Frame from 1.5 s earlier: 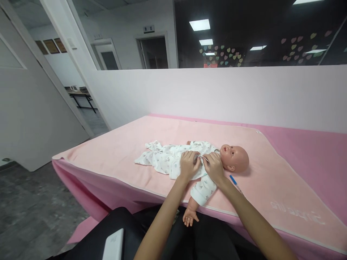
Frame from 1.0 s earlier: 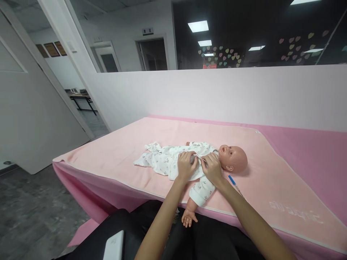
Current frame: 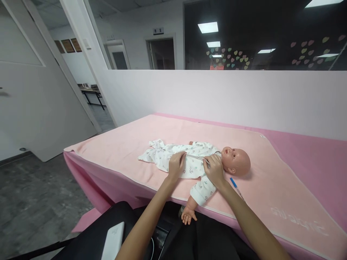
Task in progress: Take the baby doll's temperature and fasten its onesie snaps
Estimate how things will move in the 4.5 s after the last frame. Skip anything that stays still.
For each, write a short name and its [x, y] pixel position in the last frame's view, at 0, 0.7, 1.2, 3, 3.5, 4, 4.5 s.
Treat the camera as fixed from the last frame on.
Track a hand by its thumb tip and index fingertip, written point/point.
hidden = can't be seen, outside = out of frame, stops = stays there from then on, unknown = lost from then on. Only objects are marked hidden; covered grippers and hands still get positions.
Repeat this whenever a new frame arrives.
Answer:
left hand: [184, 155]/[187, 154] [187, 158]/[188, 156] [201, 148]/[204, 145] [210, 141]/[210, 139] [181, 157]/[184, 159] [203, 141]/[203, 141] [201, 143]/[197, 148]
right hand: [206, 160]/[204, 162] [206, 160]/[204, 162] [220, 164]/[213, 155] [210, 141]/[212, 138] [218, 156]/[215, 160] [232, 148]/[230, 150] [240, 149]/[230, 153]

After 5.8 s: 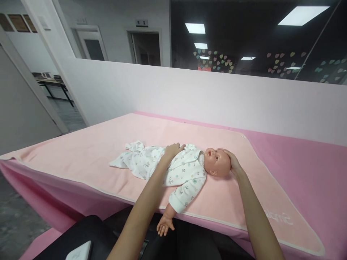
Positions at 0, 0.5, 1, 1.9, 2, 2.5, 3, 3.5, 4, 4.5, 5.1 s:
right hand: [223, 150]/[218, 150] [231, 147]/[228, 144] [220, 151]/[217, 150] [220, 151]/[216, 151] [223, 151]/[217, 151] [225, 148]/[221, 146] [222, 150]/[218, 149] [234, 147]/[232, 144] [225, 151]/[218, 151] [228, 149]/[224, 148] [230, 151]/[224, 151]

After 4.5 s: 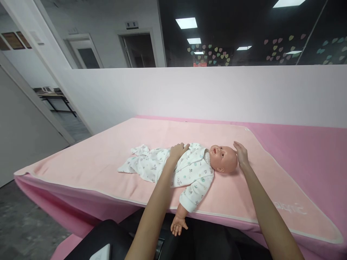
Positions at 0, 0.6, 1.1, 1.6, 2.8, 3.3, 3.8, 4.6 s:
glass thermometer with blue cap: hidden hidden hidden hidden [214, 140] [202, 143] [237, 191] [238, 193]
left hand: [188, 145]/[184, 150] [188, 145]/[185, 149] [182, 143]/[183, 144] [197, 161]/[195, 159] [203, 162]/[196, 162] [208, 155]/[206, 158] [204, 155]/[204, 154] [198, 150]/[198, 146]
right hand: [233, 144]/[228, 143] [235, 146]/[229, 146] [227, 145]/[219, 150] [227, 147]/[225, 148] [234, 138]/[228, 141] [225, 146]/[218, 146] [252, 204]/[247, 196] [203, 160]/[198, 156]

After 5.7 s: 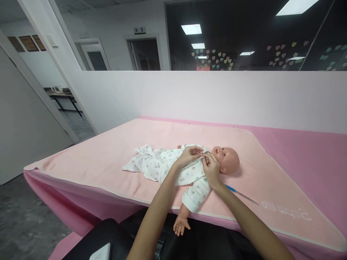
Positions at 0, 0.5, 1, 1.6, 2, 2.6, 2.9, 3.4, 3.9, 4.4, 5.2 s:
left hand: [204, 156]/[204, 152] [201, 153]/[202, 150] [203, 154]/[204, 156] [203, 159]/[205, 156] [201, 157]/[204, 158] [200, 157]/[202, 153] [189, 165]/[191, 160] [177, 161]/[183, 157] [187, 162]/[188, 160] stops
right hand: [205, 158]/[201, 157] [204, 158]/[201, 156] [205, 158]/[202, 158] [205, 158]/[202, 157] [206, 158]/[203, 158] [204, 158]/[202, 156] [198, 163]/[193, 163] [192, 162]/[189, 162] [193, 161]/[189, 161] [191, 161]/[188, 161] [194, 160]/[190, 160]

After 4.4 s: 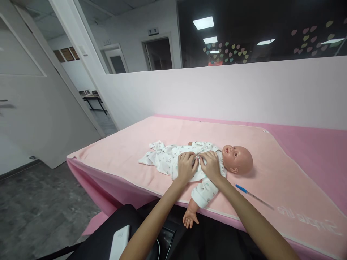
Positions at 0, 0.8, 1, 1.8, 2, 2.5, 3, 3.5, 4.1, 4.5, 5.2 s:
left hand: [197, 158]/[199, 157] [195, 158]/[198, 156] [198, 158]/[199, 157] [184, 158]/[188, 156] [182, 158]/[186, 154] [187, 160]/[188, 158] [187, 161]/[188, 159] [187, 161]/[189, 159] [187, 162]/[188, 159] [185, 162]/[188, 160] [185, 160]/[185, 159]
right hand: [201, 157]/[198, 158] [204, 156]/[200, 157] [204, 157]/[200, 157] [190, 159]/[190, 158] [189, 160]/[187, 159] [190, 158]/[188, 159] stops

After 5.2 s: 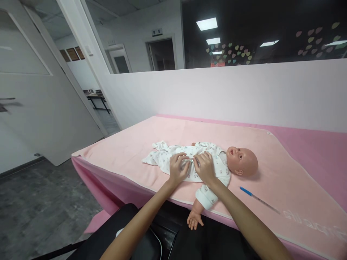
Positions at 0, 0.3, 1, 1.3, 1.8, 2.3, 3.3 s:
left hand: [189, 161]/[189, 160] [191, 161]/[192, 160] [190, 160]/[189, 159] [190, 164]/[189, 162] [187, 160]/[189, 163] [191, 164]/[192, 165] [167, 161]/[165, 156]

